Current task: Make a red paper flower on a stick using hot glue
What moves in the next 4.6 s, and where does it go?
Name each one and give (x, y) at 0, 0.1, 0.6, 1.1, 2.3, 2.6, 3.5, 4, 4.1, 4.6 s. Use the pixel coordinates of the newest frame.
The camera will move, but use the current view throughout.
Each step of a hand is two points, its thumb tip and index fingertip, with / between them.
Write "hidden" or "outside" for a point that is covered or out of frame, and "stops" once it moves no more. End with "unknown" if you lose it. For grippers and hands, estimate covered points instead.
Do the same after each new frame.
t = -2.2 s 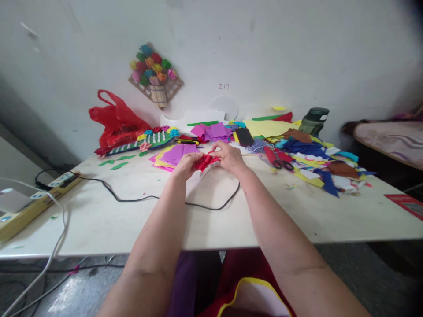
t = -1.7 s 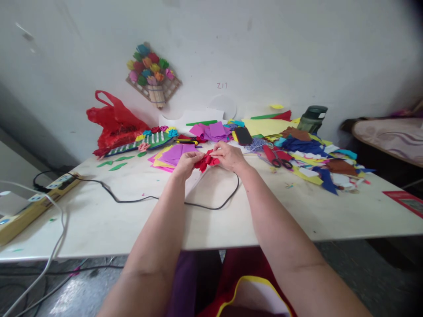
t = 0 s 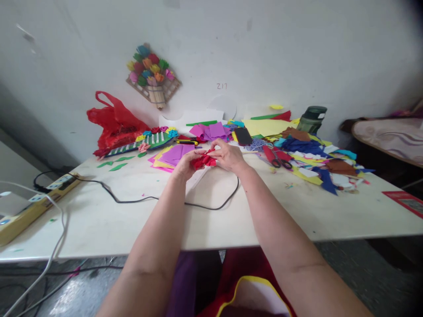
thin wooden stick: hidden hidden hidden hidden (244, 154) (244, 155) hidden hidden hidden (262, 171)
right hand: (211, 155)/(207, 158) (211, 155)/(207, 158) (212, 156)/(208, 159) (212, 157)/(207, 158) (212, 157)/(207, 155) (212, 156)/(209, 157) (222, 152)/(220, 152) (240, 162)/(238, 159) (240, 159)/(237, 157) (214, 152)/(214, 151)

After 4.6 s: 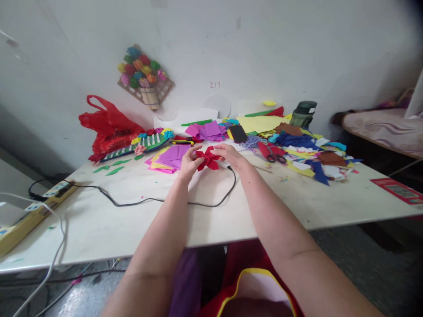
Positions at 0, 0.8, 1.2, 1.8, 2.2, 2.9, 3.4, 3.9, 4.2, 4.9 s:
left hand: (205, 159)/(202, 147) (207, 159)/(204, 148) (207, 159)/(205, 148) (203, 156)/(204, 150) (204, 157)/(203, 150) (206, 157)/(203, 152) (204, 159)/(203, 150) (202, 156)/(203, 154) (205, 159)/(203, 161) (200, 155)/(198, 158)
right hand: (210, 151)/(211, 150) (212, 157)/(210, 152) (212, 158)/(211, 153) (212, 158)/(212, 154) (212, 157)/(213, 153) (212, 158)/(212, 153) (212, 157)/(212, 152) (212, 156)/(209, 145) (211, 157)/(207, 144) (204, 158)/(203, 158)

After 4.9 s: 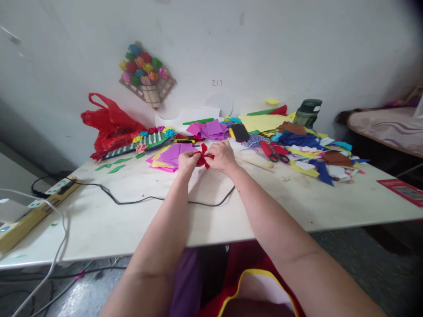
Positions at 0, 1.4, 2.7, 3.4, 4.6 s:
right hand: (206, 156)/(204, 157) (209, 155)/(207, 156) (208, 157)/(204, 158) (212, 151)/(208, 152) (209, 149)/(211, 152)

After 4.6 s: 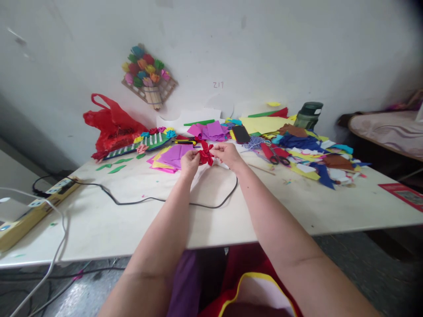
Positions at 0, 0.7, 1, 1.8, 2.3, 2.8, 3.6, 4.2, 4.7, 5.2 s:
left hand: (201, 153)/(200, 153) (203, 154)/(203, 153) (203, 155)/(203, 153) (202, 154)/(202, 153) (202, 155)/(202, 153) (203, 155)/(203, 154) (204, 152)/(200, 154) (205, 155)/(201, 156) (207, 159)/(204, 153) unknown
right hand: (209, 151)/(211, 153) (209, 157)/(208, 159) (210, 157)/(208, 159) (209, 159)/(208, 159) (209, 156)/(207, 157) (207, 147)/(209, 148) (225, 146)/(221, 149) (217, 152)/(217, 153) (217, 154)/(218, 155) (213, 157)/(217, 160)

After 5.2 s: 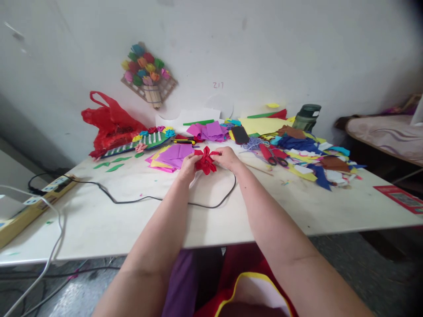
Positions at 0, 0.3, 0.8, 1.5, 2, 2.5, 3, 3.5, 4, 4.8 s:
right hand: (212, 157)/(216, 160) (211, 157)/(215, 160) (211, 153)/(218, 158) (212, 153)/(212, 156) (212, 154)/(212, 156) (217, 145)/(218, 150) (212, 155)/(212, 154) (214, 154)/(213, 156) stops

